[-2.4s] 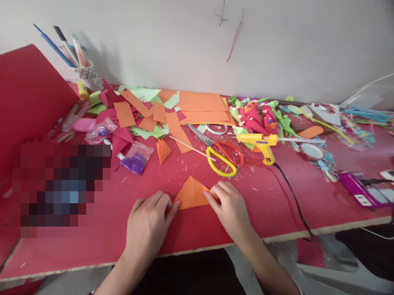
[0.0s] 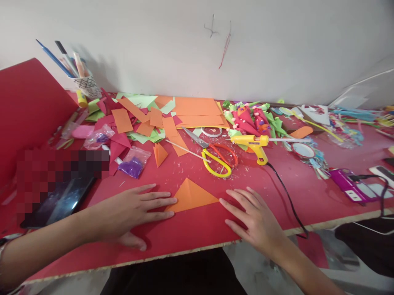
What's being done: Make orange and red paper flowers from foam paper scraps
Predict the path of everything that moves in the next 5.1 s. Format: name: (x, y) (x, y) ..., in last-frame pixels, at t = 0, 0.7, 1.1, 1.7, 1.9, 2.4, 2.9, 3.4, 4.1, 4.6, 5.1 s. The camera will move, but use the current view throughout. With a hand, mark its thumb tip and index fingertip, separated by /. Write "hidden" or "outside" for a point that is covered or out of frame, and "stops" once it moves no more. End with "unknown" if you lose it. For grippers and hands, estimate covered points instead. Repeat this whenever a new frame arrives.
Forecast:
orange paper square folded into a triangle: (190, 197) (184, 197) (189, 198) (196, 204) (192, 201) (189, 192) (184, 193) (180, 181) (185, 182) (179, 177) (183, 167)
left hand: (146, 246)/(177, 217) (169, 216)/(180, 200) (178, 208)/(187, 191) (196, 196)/(183, 201) (172, 187)/(163, 193) (182, 190)/(168, 200) (167, 191)/(152, 208) (169, 196)/(179, 171) (181, 186)/(189, 178) (169, 171)/(173, 179) (172, 177)/(174, 174)
right hand: (228, 217)/(220, 201) (198, 207)/(189, 195) (197, 213)/(189, 188) (196, 197)/(206, 206) (203, 194)/(208, 203) (202, 183)/(198, 186) (221, 169)/(218, 177) (199, 170)/(197, 176) (196, 168)/(189, 169) (206, 178)/(187, 172) (198, 170)/(201, 174)

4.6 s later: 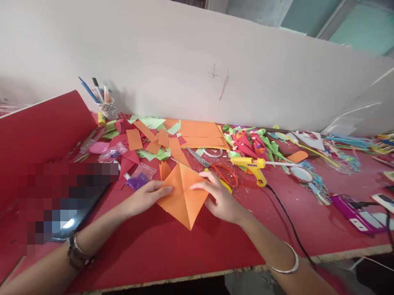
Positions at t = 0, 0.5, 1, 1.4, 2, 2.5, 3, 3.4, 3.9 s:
orange paper square folded into a triangle: (184, 194) (188, 185) (191, 183) (194, 176) (191, 188) (190, 189) (189, 189) (188, 188) (184, 198)
left hand: (175, 187)/(178, 196) (178, 193)/(179, 190) (182, 193)/(183, 186) (187, 198)/(186, 181) (186, 197)/(185, 200) (189, 201)/(188, 206) (189, 198)/(189, 211) (189, 198)/(191, 204) (186, 201)/(183, 206)
right hand: (209, 197)/(191, 190) (201, 188)/(204, 192) (199, 187)/(197, 194) (199, 186)/(197, 186) (191, 200)/(190, 200) (192, 199)/(189, 194) (191, 198)/(192, 189) (192, 195)/(191, 204) (187, 209)/(193, 219)

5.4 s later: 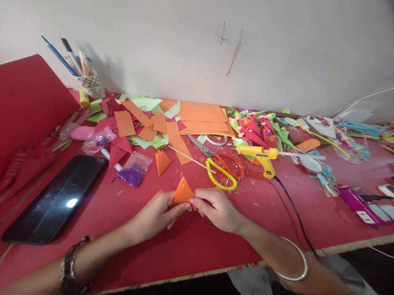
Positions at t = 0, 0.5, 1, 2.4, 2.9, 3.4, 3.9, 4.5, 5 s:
orange paper square folded into a triangle: (183, 193) (186, 202) (185, 202) (184, 193) (188, 199) (183, 197) (183, 198) (186, 196) (192, 192)
left hand: (191, 204)/(179, 217) (191, 206)/(188, 227) (191, 202)/(187, 224) (185, 188)/(183, 205) (186, 200)/(190, 211) (187, 193)/(186, 210) (184, 189)/(181, 209) (190, 207)/(191, 221) (188, 196)/(193, 201)
right hand: (192, 200)/(198, 214) (193, 203)/(204, 218) (192, 197)/(196, 209) (191, 211)/(185, 191) (198, 190)/(197, 194) (196, 197)/(193, 190) (194, 211)/(188, 198) (196, 193)/(195, 193) (195, 194)/(195, 206)

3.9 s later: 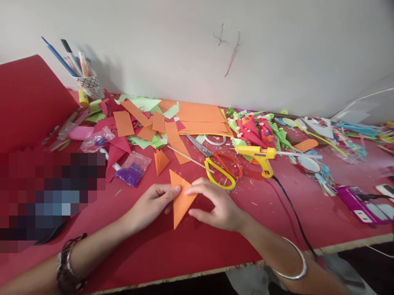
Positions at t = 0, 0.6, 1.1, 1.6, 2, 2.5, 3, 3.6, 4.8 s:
orange paper square folded into a triangle: (182, 197) (184, 196) (190, 192) (178, 218) (186, 198) (187, 193) (189, 185) (183, 193) (186, 194)
folded orange paper petal: (161, 161) (161, 161) (161, 161) (161, 161) (161, 161) (161, 161) (163, 164) (167, 178) (171, 176)
left hand: (182, 189)/(179, 208) (188, 206)/(189, 220) (186, 195)/(191, 200) (183, 200)/(178, 217) (186, 204)/(183, 216) (177, 199)/(178, 197) (160, 173)/(164, 156) (159, 180)/(171, 167) (167, 171)/(169, 160)
right hand: (192, 210)/(186, 197) (194, 193)/(193, 192) (193, 194)/(193, 205) (183, 214)/(189, 225) (190, 206)/(198, 224) (193, 199)/(193, 213) (204, 183)/(192, 176) (198, 194)/(186, 181) (195, 187)/(192, 189)

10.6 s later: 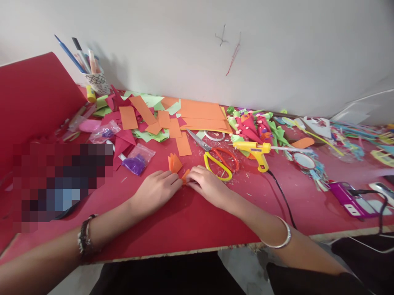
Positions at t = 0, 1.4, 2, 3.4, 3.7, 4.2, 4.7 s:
orange paper square folded into a triangle: (185, 176) (185, 179) (185, 179) (187, 188) (182, 180) (183, 187) (184, 185)
left hand: (178, 184)/(175, 187) (181, 187)/(178, 186) (187, 191)/(178, 194) (185, 199)/(175, 211) (183, 188)/(183, 201) (186, 196)/(183, 214) (183, 190)/(172, 209)
right hand: (187, 183)/(188, 186) (191, 186)/(194, 190) (193, 189)/(192, 190) (189, 194)/(189, 197) (185, 189)/(195, 187) (193, 196)/(190, 191) (191, 189)/(195, 189)

